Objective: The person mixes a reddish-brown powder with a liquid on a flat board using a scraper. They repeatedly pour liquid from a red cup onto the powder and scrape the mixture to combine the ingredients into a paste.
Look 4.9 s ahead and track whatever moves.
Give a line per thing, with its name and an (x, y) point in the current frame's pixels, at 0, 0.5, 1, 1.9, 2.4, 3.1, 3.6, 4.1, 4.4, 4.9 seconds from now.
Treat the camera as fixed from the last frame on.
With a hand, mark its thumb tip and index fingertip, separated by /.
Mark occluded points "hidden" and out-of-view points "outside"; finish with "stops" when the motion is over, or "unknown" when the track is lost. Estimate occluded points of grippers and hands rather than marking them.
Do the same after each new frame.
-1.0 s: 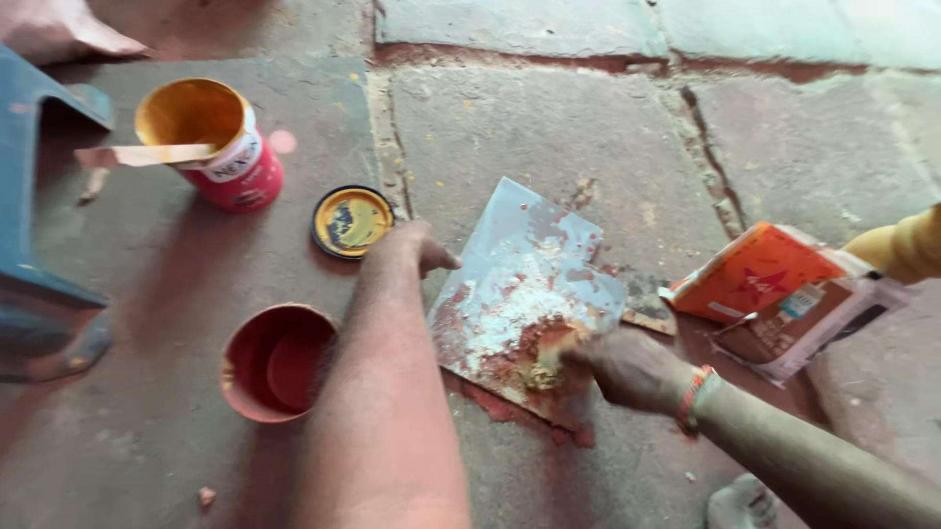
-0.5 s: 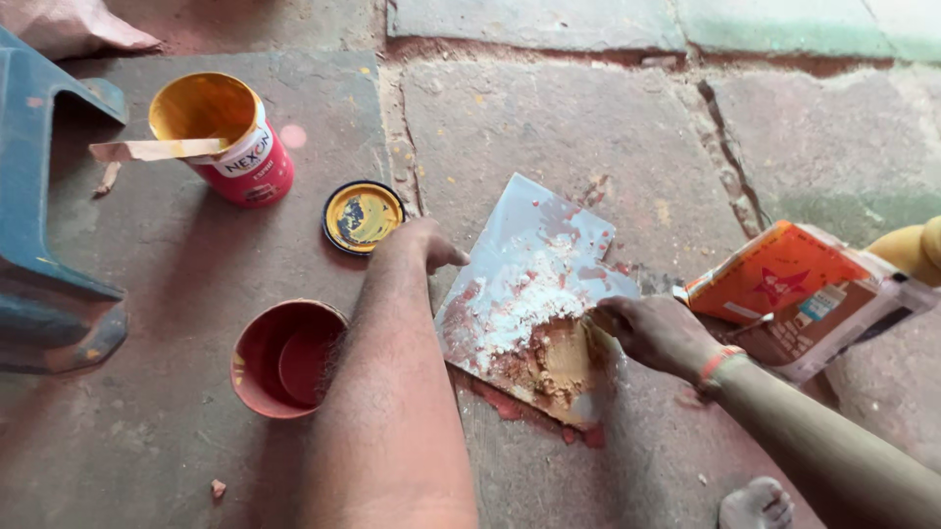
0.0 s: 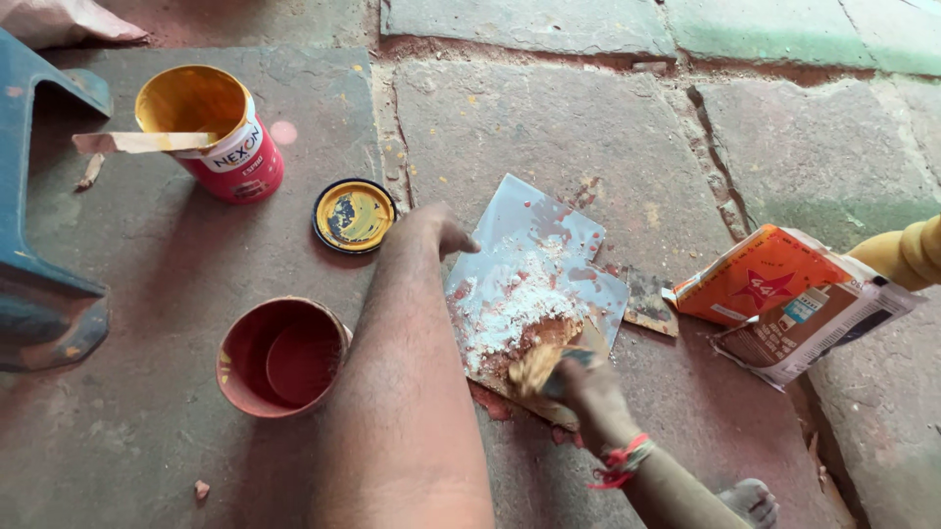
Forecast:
small flat scraper: (547, 373) (561, 379) (559, 348) (552, 393) (553, 351) (572, 401) (565, 342) (543, 350) (555, 328) (550, 348)
left hand: (475, 252)/(448, 246) (472, 255)/(444, 250) (468, 255)/(438, 252) (466, 272)/(445, 283) (466, 276)/(443, 289) (469, 263)/(443, 276) (463, 267)/(434, 268) (475, 269)/(445, 270) (470, 263)/(437, 269) (469, 264)/(440, 268)
right hand: (564, 367)/(556, 374) (583, 384)/(552, 359) (595, 364)/(565, 344) (577, 430)/(547, 394) (560, 345)/(560, 325) (589, 429)/(576, 406) (610, 371)/(575, 354) (575, 371)/(533, 362) (586, 357)/(564, 345) (582, 368)/(544, 352)

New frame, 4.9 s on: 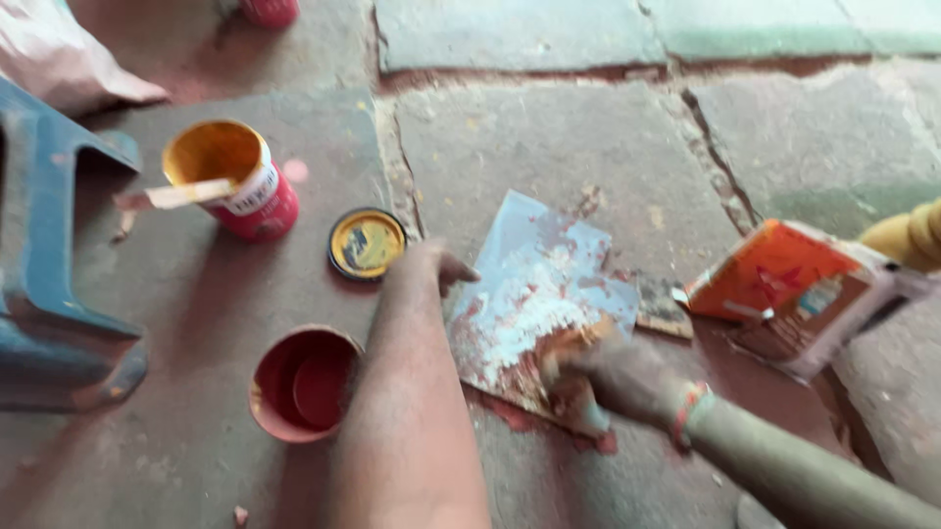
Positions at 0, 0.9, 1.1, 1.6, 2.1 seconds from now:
small flat scraper: (559, 360) (526, 378) (542, 358) (563, 344) (564, 381)
left hand: (476, 283)/(448, 288) (485, 272)/(457, 261) (486, 275)/(460, 266) (489, 279)/(464, 277) (487, 284)/(459, 284)
right hand: (591, 377)/(553, 364) (546, 371)/(534, 374) (554, 351)/(547, 348) (591, 386)/(573, 351) (592, 407)/(572, 385)

